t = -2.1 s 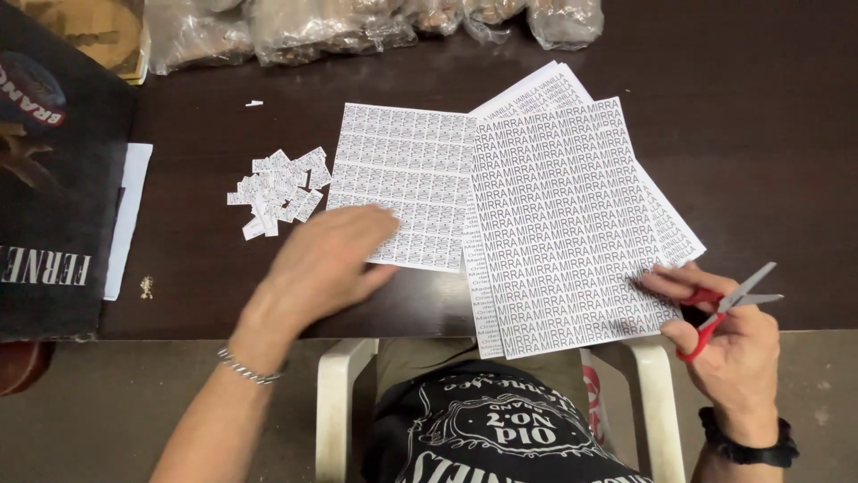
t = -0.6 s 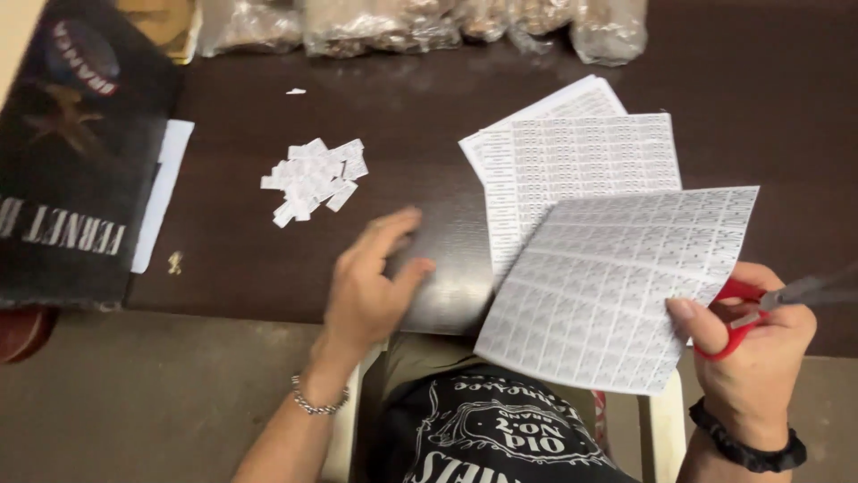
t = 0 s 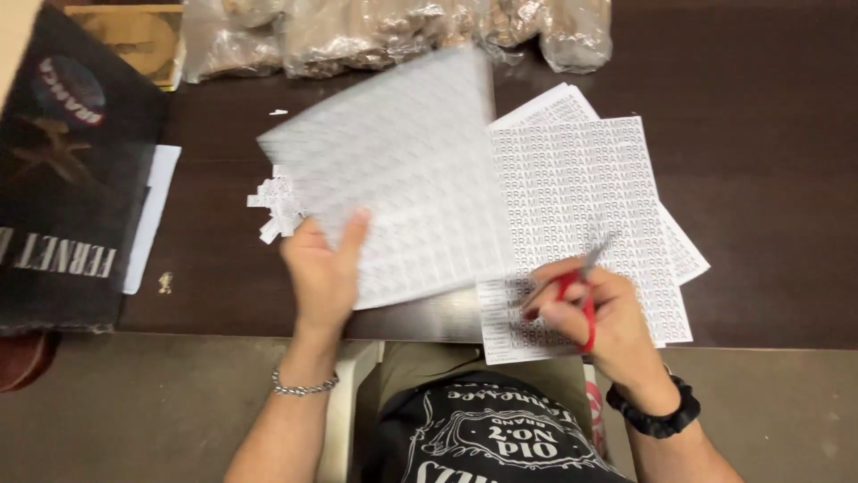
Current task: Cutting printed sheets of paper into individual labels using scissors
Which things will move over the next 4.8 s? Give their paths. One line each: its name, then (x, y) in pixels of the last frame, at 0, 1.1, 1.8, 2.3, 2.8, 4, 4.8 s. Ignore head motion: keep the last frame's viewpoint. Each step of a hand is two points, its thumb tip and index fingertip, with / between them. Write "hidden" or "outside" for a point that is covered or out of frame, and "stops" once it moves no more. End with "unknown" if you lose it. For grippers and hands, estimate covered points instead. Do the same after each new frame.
red-handled scissors: (581, 282) (463, 306) (459, 302) (462, 300) (465, 296) (471, 294) (474, 293)
sheet of Sandalo Hindu labels: (399, 185) (316, 167) (315, 166) (322, 166) (338, 175) (350, 196) (365, 214)
left hand: (371, 208)/(362, 226) (286, 228)/(269, 216) (291, 228)/(272, 217) (294, 231)/(273, 217) (301, 238)/(277, 223) (314, 253)/(290, 236) (322, 268)/(302, 252)
right hand: (532, 309)/(532, 274) (429, 340)/(427, 312) (427, 339)/(425, 314) (426, 332)/(428, 319) (426, 327)/(429, 321) (435, 322)/(441, 323) (432, 326)/(439, 319)

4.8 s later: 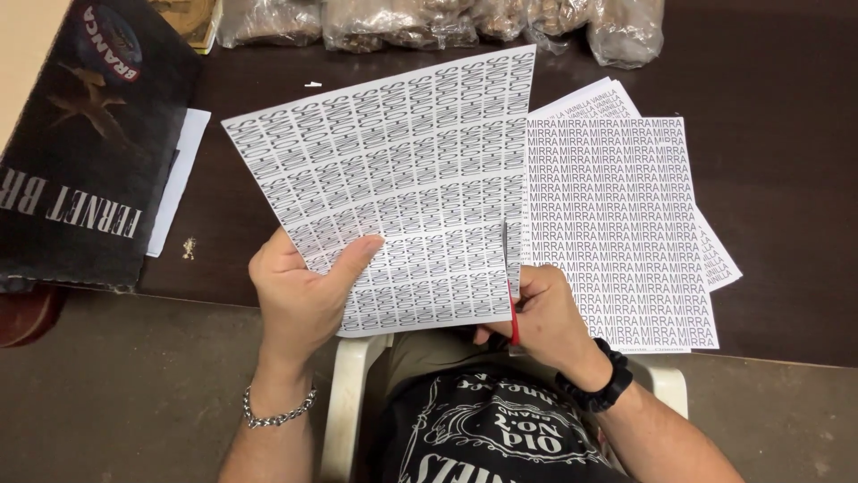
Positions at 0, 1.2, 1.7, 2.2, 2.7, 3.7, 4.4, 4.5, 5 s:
red-handled scissors: (511, 284) (516, 278) (519, 272) (522, 265) (522, 260) (522, 252) (527, 239) (556, 246) (506, 312)
sheet of Sandalo Hindu labels: (406, 195) (417, 229) (422, 250) (428, 266) (429, 276) (428, 292) (385, 196) (397, 183) (432, 139)
narrow strip of printed labels: hidden hidden hidden hidden hidden hidden (519, 203) (548, 209) (481, 259)
left hand: (359, 246)/(339, 229) (371, 276)/(354, 262) (372, 291)/(358, 274) (387, 293)/(370, 272) (388, 297)/(373, 274) (389, 302)/(374, 276) (356, 220)/(324, 168) (354, 198)/(274, 147) (470, 269)/(479, 280)
right hand: (465, 315)/(472, 308) (457, 296)/(470, 296) (464, 297)/(482, 295) (461, 288)/(482, 287) (458, 282)/(484, 287) (461, 269)/(487, 276) (480, 256)/(486, 264) (504, 259)/(508, 260) (470, 334)/(488, 331)

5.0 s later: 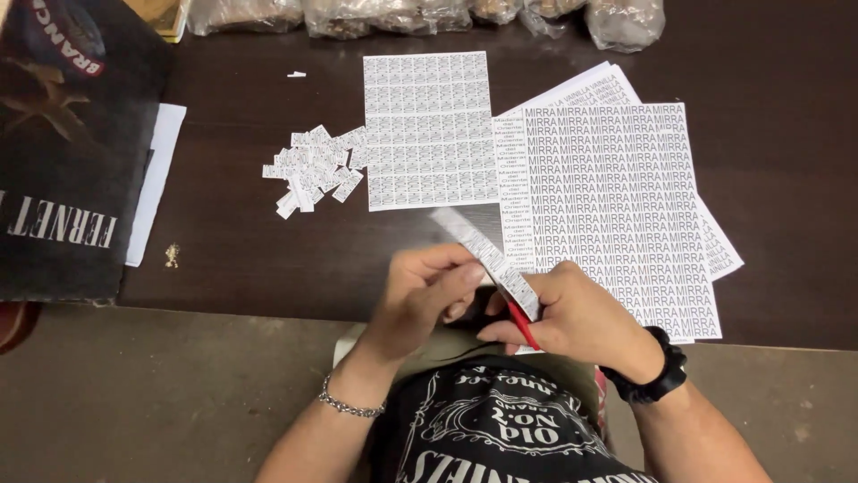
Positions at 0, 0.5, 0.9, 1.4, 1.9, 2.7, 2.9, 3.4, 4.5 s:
red-handled scissors: (516, 313) (548, 304) (537, 270) (540, 248) (450, 273) (409, 276) (402, 263) (445, 221) (385, 282)
narrow strip of printed labels: (488, 258) (398, 238) (434, 277) (384, 289) (365, 241) (328, 259) (287, 261) (314, 278) (313, 263)
left hand: (477, 268)/(486, 279) (358, 211)/(395, 222) (459, 264)/(470, 268) (458, 282)/(460, 287) (409, 243)/(417, 242) (369, 247)/(378, 254) (346, 232)/(364, 241) (361, 262)/(361, 264) (346, 240)/(355, 248)
right hand: (481, 337)/(499, 333) (513, 319)/(548, 317) (473, 298)/(484, 262) (480, 270)/(491, 240) (419, 313)/(411, 278) (376, 316)/(371, 296) (374, 305)/(374, 293) (400, 252)/(408, 218) (350, 321)/(359, 315)

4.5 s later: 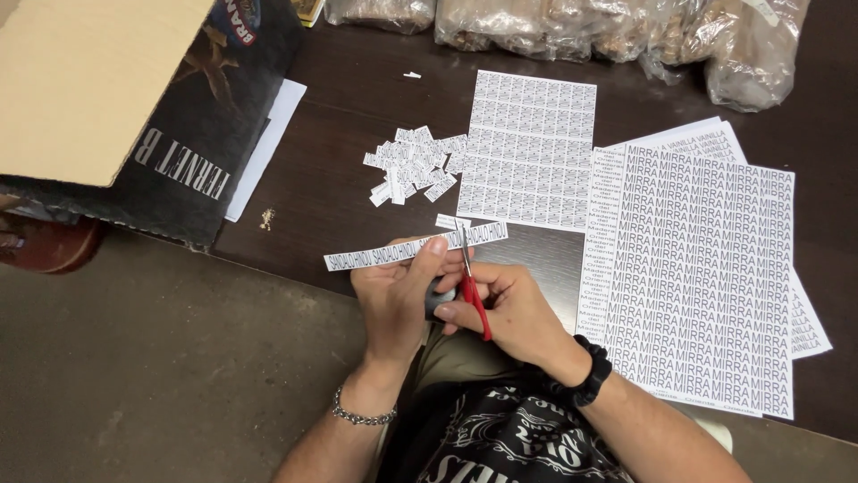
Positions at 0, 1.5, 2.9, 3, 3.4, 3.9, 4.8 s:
red-handled scissors: (471, 283) (472, 286) (464, 294) (469, 288) (470, 284) (459, 287) (708, 395)
narrow strip of printed labels: (413, 250) (431, 246) (439, 232) (448, 241) (452, 242) (416, 229) hidden
left hand: (450, 236)/(452, 245) (448, 249)/(456, 261) (429, 237)/(439, 252) (441, 241)/(449, 254) (442, 243)/(449, 256) (421, 228)/(428, 244) (470, 283)/(453, 222)
right hand: (431, 311)/(438, 307) (428, 311)/(439, 311) (428, 329)/(423, 292) (427, 315)/(431, 308) (426, 311)/(436, 311) (443, 296)/(433, 311) (718, 434)/(648, 420)

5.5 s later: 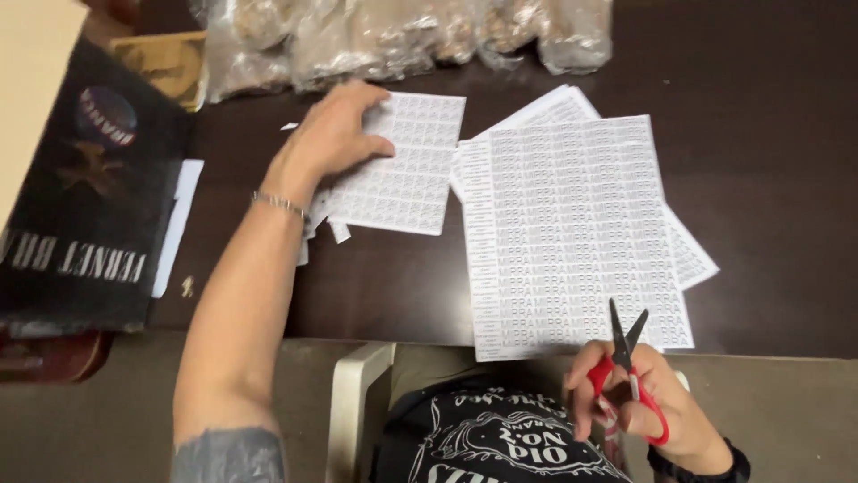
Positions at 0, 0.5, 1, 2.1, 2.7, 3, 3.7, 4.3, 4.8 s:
red-handled scissors: (623, 365) (713, 353) (645, 249) (807, 269) (786, 290) (615, 243) (505, 307) (506, 300) (502, 296)
sheet of Sandalo Hindu labels: (399, 161) (406, 151) (512, 251) (696, 234) (666, 263) (486, 207) (387, 142) (401, 163) (404, 167)
stack of printed sheets with MIRRA labels: (579, 235) (579, 235) (579, 235) (583, 227) (756, 200) (730, 209) stops
left hand: (393, 152)/(387, 98) (385, 102)/(385, 107) (485, 245)/(469, 136) (488, 299)/(469, 210) (575, 164)/(615, 176) (468, 236)/(453, 249) (366, 194)/(356, 179) (375, 209)/(358, 190) (375, 219)/(357, 203)
right hand: (622, 410)/(571, 390) (678, 382)/(634, 355) (572, 254)/(624, 209) (735, 253)/(782, 224) (709, 281)/(771, 252) (550, 254)/(586, 210) (474, 344)/(471, 312) (477, 330)/(473, 304) (472, 327)/(467, 302)

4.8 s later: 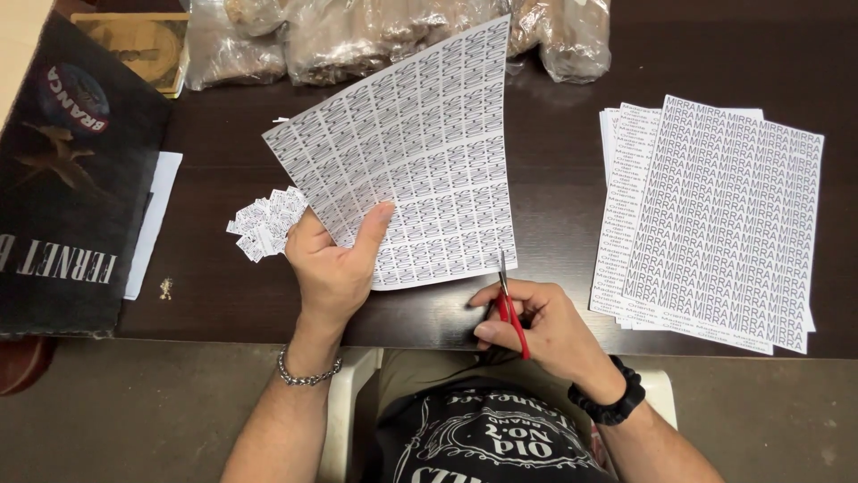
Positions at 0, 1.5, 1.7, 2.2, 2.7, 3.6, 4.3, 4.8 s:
red-handled scissors: (507, 302) (512, 296) (512, 296) (517, 294) (523, 291) (530, 273) (541, 280) (538, 293)
sheet of Sandalo Hindu labels: (409, 168) (423, 176) (422, 175) (431, 190) (442, 208) (450, 228) (462, 249) (459, 254)
left hand: (377, 220)/(359, 203) (397, 230)/(368, 200) (405, 222)/(376, 191) (411, 241)/(389, 214) (426, 247)/(400, 221) (436, 260)/(408, 231) (451, 280)/(424, 248) (446, 283)/(423, 244)
right hand: (477, 333)/(471, 307) (474, 317)/(473, 315) (474, 318)/(475, 317) (477, 314)/(481, 315) (476, 314)/(483, 310) (470, 308)/(481, 296) (474, 298)/(497, 300) (499, 300)/(528, 310)

